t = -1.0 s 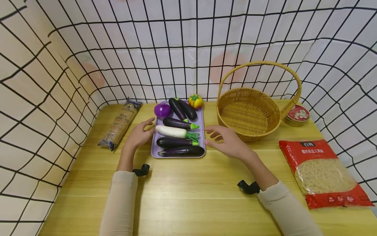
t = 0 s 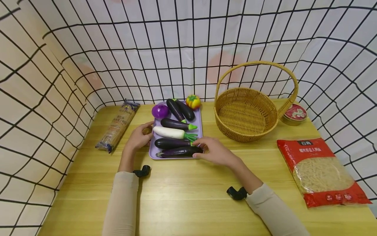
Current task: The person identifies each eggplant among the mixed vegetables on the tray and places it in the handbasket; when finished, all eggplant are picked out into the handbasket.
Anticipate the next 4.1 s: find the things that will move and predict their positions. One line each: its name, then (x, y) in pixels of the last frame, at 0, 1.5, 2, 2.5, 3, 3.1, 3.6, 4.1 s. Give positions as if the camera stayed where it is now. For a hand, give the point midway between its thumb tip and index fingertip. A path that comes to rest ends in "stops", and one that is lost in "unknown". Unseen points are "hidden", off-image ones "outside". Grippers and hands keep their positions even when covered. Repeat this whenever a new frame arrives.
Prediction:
long dark purple eggplant: (180, 152) (197, 133) (224, 117) (243, 108) (241, 106) (241, 106) stops
right hand: (195, 150) (214, 134) (239, 119) (255, 109) (254, 106) (254, 105) (253, 105) (248, 106)

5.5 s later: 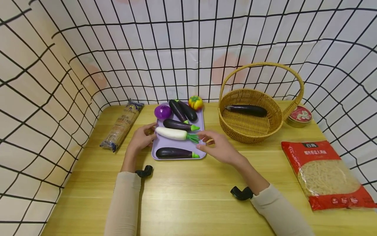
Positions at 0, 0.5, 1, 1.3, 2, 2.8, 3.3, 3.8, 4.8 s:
dark eggplant with green stem: (176, 153) (176, 153) (176, 153) (176, 153) (176, 147) (207, 130) (236, 119) (247, 113) (245, 114)
right hand: (199, 140) (192, 147) (185, 150) (184, 151) (185, 147) (217, 130) (244, 120) (254, 114) (251, 112)

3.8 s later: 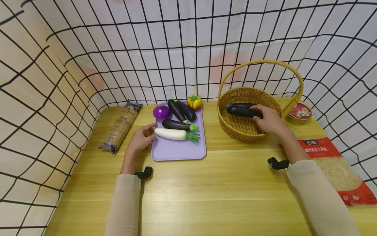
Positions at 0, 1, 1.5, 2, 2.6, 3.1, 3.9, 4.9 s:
dark eggplant with green stem: (178, 125) (178, 125) (178, 125) (178, 125) (178, 125) (178, 125) (179, 125) (192, 118)
right hand: (253, 113) (251, 111) (240, 111) (219, 116) (201, 124) (194, 125) (188, 126) (206, 120)

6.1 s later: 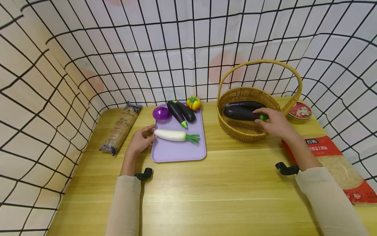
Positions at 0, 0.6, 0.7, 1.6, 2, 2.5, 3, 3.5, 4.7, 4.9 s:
right hand: (256, 117) (252, 119) (252, 120) (229, 116) (210, 120) (197, 121) (188, 124) (185, 123) (193, 124) (197, 124)

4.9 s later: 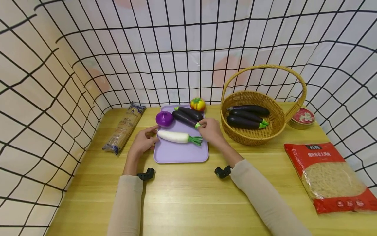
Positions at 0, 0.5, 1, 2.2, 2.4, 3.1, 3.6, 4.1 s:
dark eggplant with green stem: (186, 119) (191, 117) (206, 116) (247, 122) (246, 123) (244, 129) stops
right hand: (201, 126) (210, 123) (227, 121) (266, 128) (265, 130) (255, 124) (236, 119) (213, 122)

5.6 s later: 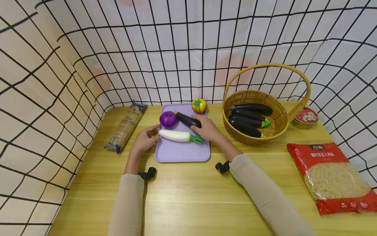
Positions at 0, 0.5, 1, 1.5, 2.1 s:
dark eggplant with green stem: (188, 120) (190, 118) (204, 117) (238, 116) (253, 118)
right hand: (194, 121) (197, 119) (214, 118) (247, 118) (263, 121)

